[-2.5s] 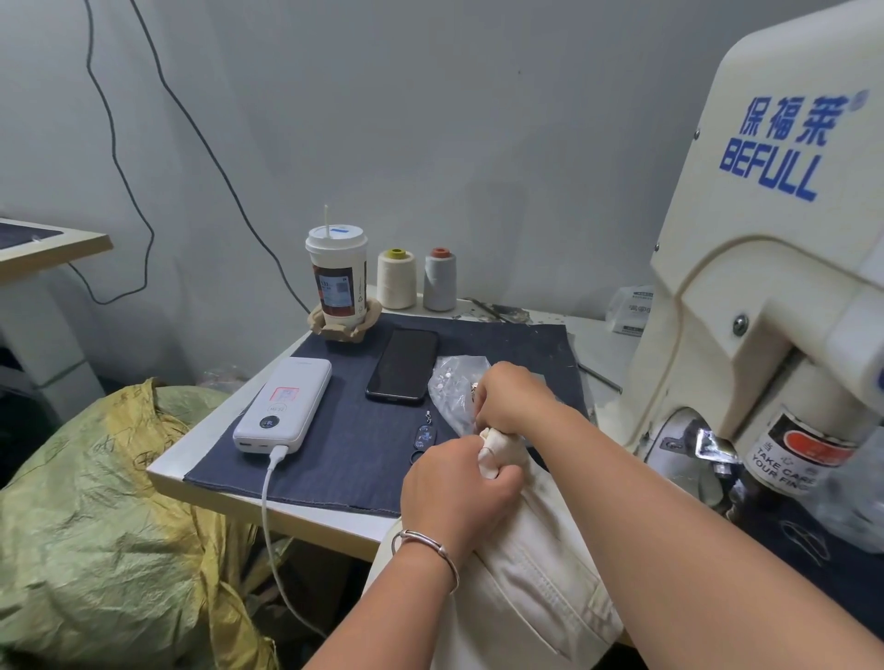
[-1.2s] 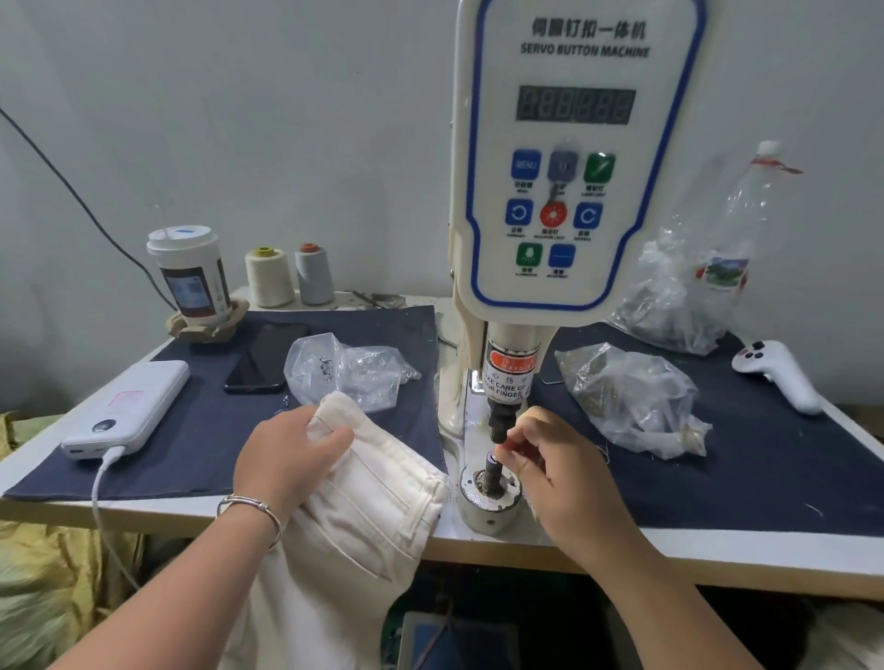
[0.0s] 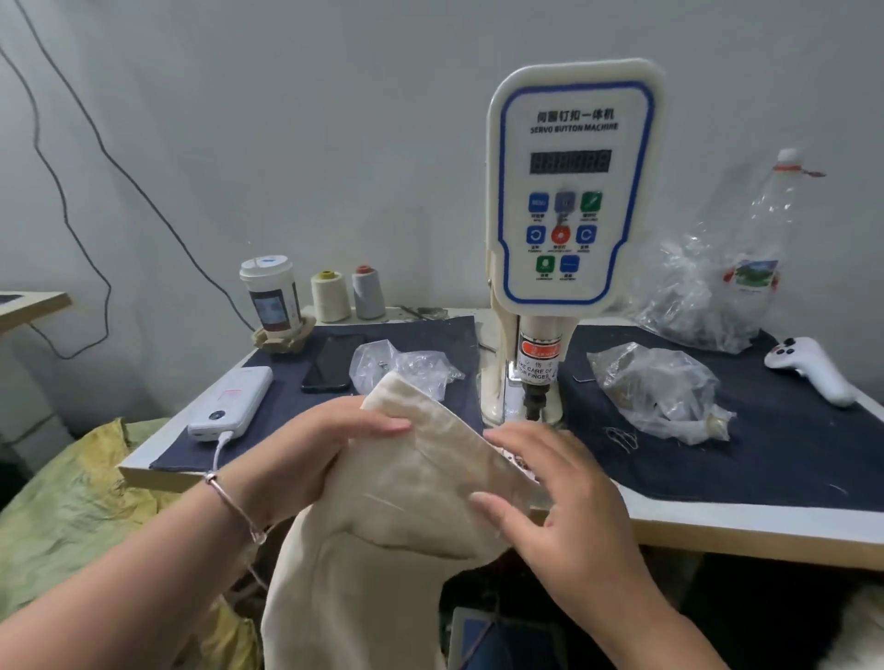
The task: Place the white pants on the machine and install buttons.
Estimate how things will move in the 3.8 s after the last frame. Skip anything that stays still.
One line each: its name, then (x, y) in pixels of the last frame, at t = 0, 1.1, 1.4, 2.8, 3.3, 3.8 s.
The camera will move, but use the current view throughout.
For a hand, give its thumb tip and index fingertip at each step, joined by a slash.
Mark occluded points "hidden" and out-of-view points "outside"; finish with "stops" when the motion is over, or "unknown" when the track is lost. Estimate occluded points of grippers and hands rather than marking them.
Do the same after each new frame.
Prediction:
white pants: (394, 518) (862, 606) (777, 579) outside (644, 613) (562, 587)
left hand: (405, 435)/(433, 436) (522, 557)/(519, 479) (614, 427)/(603, 441) (599, 624)/(665, 578) unknown
right hand: (467, 497)/(476, 444) outside outside outside unknown

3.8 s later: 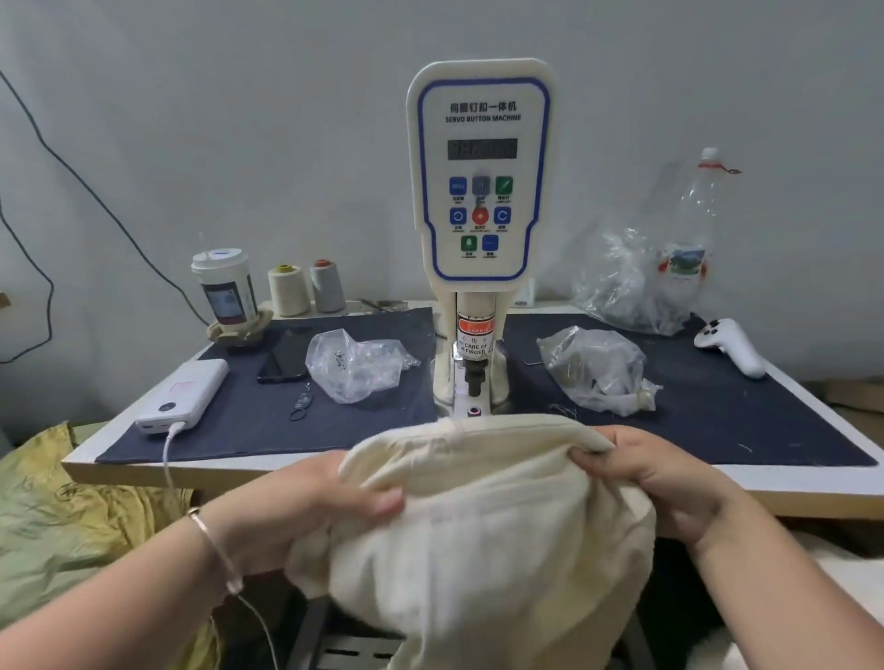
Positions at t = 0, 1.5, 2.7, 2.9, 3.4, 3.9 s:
white pants: (490, 539) (497, 480) (512, 500) stops
left hand: (403, 516)/(429, 491) (427, 376)/(438, 399) (445, 391)/(451, 393) (441, 397)/(450, 397) (440, 393)/(446, 389) (439, 394)/(444, 386)
right hand: (558, 472)/(534, 471) (527, 391)/(514, 394) (566, 382)/(574, 402) (568, 386)/(576, 404) (566, 384)/(571, 404) (556, 389)/(561, 396)

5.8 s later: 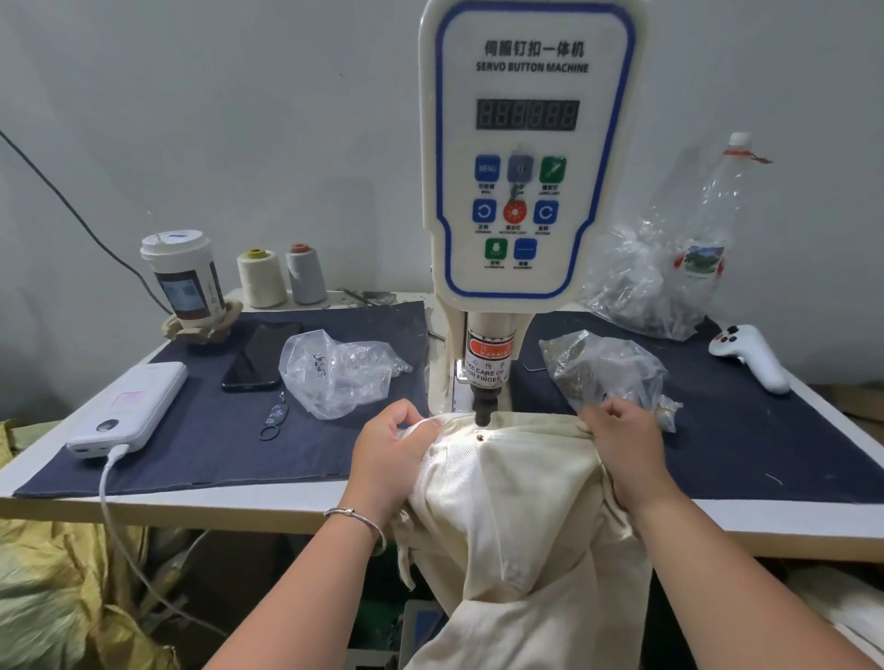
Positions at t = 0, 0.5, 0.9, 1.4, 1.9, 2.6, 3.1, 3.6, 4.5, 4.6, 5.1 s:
white pants: (528, 541) (525, 548) (500, 624) (485, 658) (396, 561) (394, 524) (394, 529) (390, 535) (399, 543) stops
small bronze button cap: hidden hidden hidden hidden hidden hidden hidden (537, 407) (486, 422) stops
left hand: (433, 422)/(415, 442) (403, 412)/(408, 440) (377, 431)/(381, 480) (364, 608)/(414, 550) (273, 511)/(286, 497) (334, 474)/(318, 456) stops
right hand: (581, 411)/(591, 426) (564, 428)/(539, 431) (510, 491)/(506, 477) (608, 590)/(583, 528) (656, 411)/(635, 418) (597, 399)/(621, 390) (621, 391)/(613, 395) (541, 405)/(541, 402) (490, 429)/(489, 415) (492, 424)/(489, 414) (494, 436)/(491, 410)

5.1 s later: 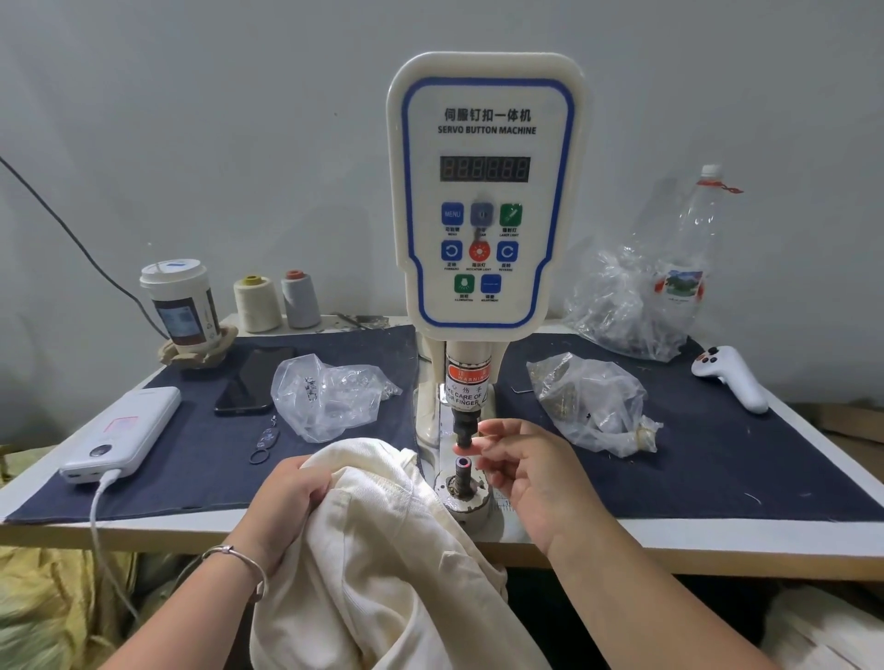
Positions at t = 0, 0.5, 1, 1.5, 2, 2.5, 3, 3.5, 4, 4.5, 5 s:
white pants: (384, 566) (302, 572) (276, 542) (268, 545) (269, 550) (294, 573) (339, 557) stops
small silver button tack: hidden hidden hidden hidden hidden hidden hidden hidden (578, 464) (484, 451) (463, 457)
left hand: (324, 494)/(303, 483) (268, 488)/(267, 500) (239, 493)/(242, 494) (240, 484)/(225, 480) (237, 485)/(222, 480) (246, 489)/(234, 478) (323, 468)/(300, 479) (322, 470)/(297, 473) (319, 470)/(297, 476) stops
right hand: (477, 457)/(473, 431) (375, 503)/(368, 489) (324, 390)/(320, 381) (325, 406)/(331, 375) (333, 375)/(337, 358) (386, 447)/(385, 460) (586, 482)/(580, 496) (568, 482)/(575, 485) (574, 459)/(575, 465) (485, 452)/(487, 456) (464, 456)/(471, 458)

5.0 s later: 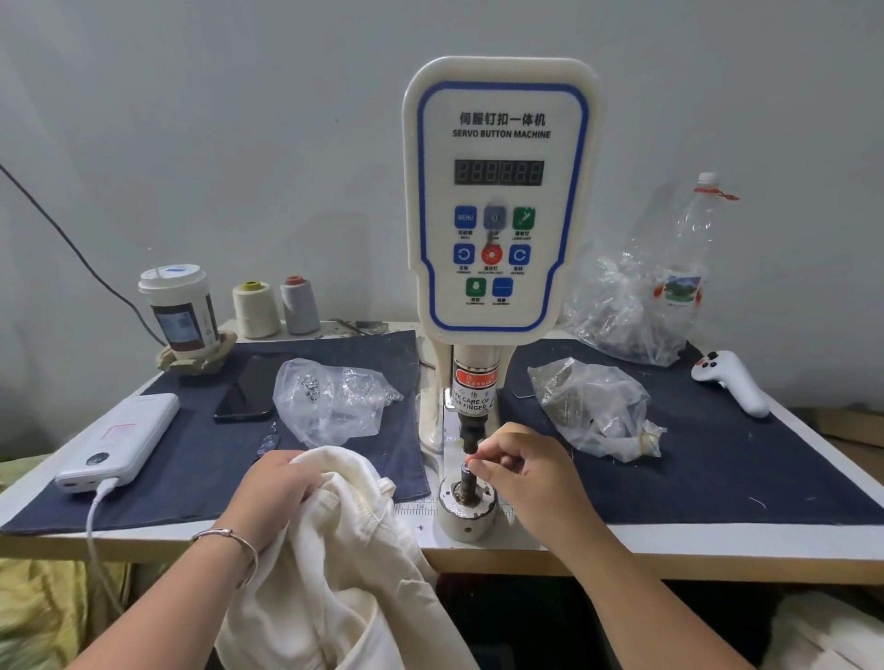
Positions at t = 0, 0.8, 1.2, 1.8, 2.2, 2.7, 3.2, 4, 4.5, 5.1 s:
white pants: (338, 569) (330, 593) (409, 648) (498, 627) (493, 577) (482, 570) (479, 573) (471, 575) (470, 572) (463, 562)
left hand: (319, 482)/(296, 489) (292, 510)/(276, 492) (396, 570)/(425, 541) (475, 522)/(481, 550) (438, 441)/(433, 481) (429, 427)/(426, 458) (440, 425)/(401, 457) (422, 454)/(379, 482) stops
right hand: (469, 461)/(476, 464) (488, 468)/(484, 475) (462, 641)/(415, 488) (540, 548)/(496, 527) (510, 461)/(477, 459) (494, 439)/(488, 433) (507, 419)/(522, 442) (515, 432)/(524, 447) (515, 432)/(526, 450) (516, 436)/(526, 454)

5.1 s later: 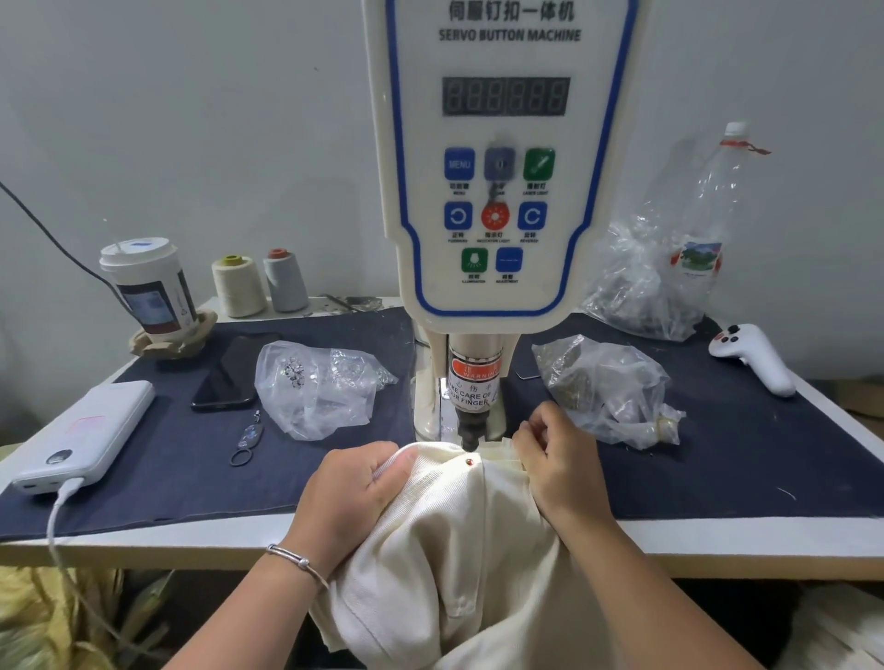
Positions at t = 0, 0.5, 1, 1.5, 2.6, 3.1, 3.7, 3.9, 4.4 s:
white pants: (463, 566) (470, 571) (467, 665) outside (351, 570) (365, 575) (366, 590) (368, 590) (374, 591)
small bronze button cap: (470, 463) (476, 465) (377, 610) (248, 662) hidden hidden hidden hidden hidden
small bronze button cap: hidden hidden hidden hidden hidden hidden (489, 446) (476, 445) (471, 444)
left hand: (410, 451)/(370, 485) (413, 428)/(362, 465) (364, 496)/(364, 515) (367, 652)/(442, 552) (344, 445)/(329, 473) (351, 449)/(340, 475) stops
right hand: (520, 424)/(532, 445) (528, 404)/(542, 423) (505, 580)/(512, 500) outside/(526, 664) (597, 404)/(595, 403) (603, 403)/(594, 406) (485, 450)/(482, 456) (464, 450)/(469, 460) (464, 452)/(460, 458)

